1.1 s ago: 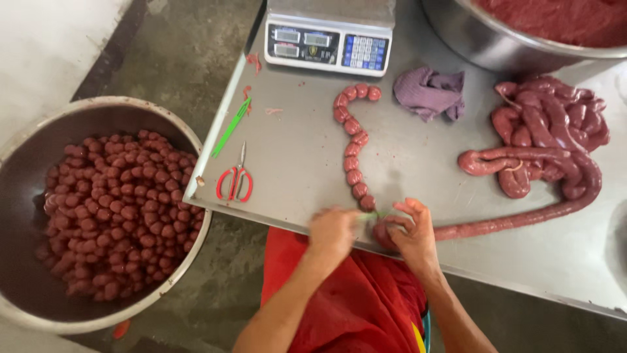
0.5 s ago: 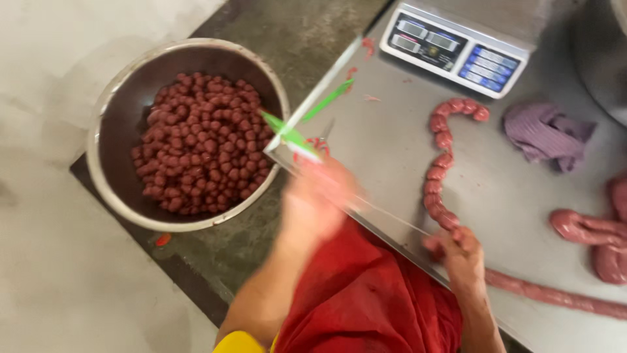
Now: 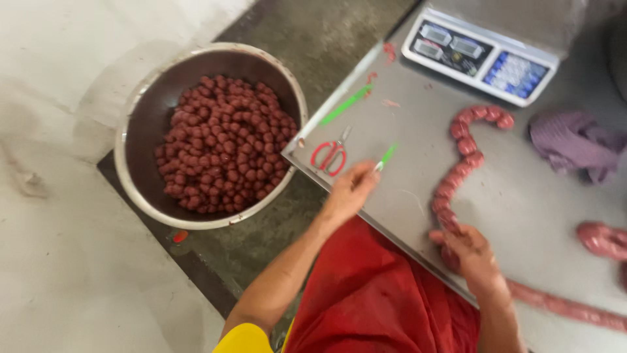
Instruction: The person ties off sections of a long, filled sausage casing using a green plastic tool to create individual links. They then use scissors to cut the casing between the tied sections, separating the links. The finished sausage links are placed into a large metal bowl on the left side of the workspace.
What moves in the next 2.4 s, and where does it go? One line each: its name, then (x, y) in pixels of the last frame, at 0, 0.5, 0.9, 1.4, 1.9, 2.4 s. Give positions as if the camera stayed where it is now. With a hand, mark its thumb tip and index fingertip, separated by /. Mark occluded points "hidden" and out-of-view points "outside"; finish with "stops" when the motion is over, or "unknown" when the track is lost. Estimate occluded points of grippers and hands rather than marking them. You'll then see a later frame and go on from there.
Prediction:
green plastic needle wound with string: (381, 164) (396, 161) stops
red-handled scissors: (332, 154) (360, 165) (420, 264) (384, 224) (346, 123) hidden
chain of tied sausage links: (468, 163) (473, 167) (476, 166) (465, 164) (445, 159) hidden
long filled sausage casing: (583, 313) outside outside outside stops
left hand: (367, 173)/(365, 165) (356, 181)/(354, 165) (420, 280)/(437, 262) (387, 225)/(391, 216) (348, 132)/(347, 122) (337, 141)/(339, 133)
right hand: (452, 234)/(448, 231) (469, 243)/(451, 237) (472, 250)/(458, 240) (475, 229)/(472, 209) (447, 147)/(445, 142) (384, 149)/(392, 126)

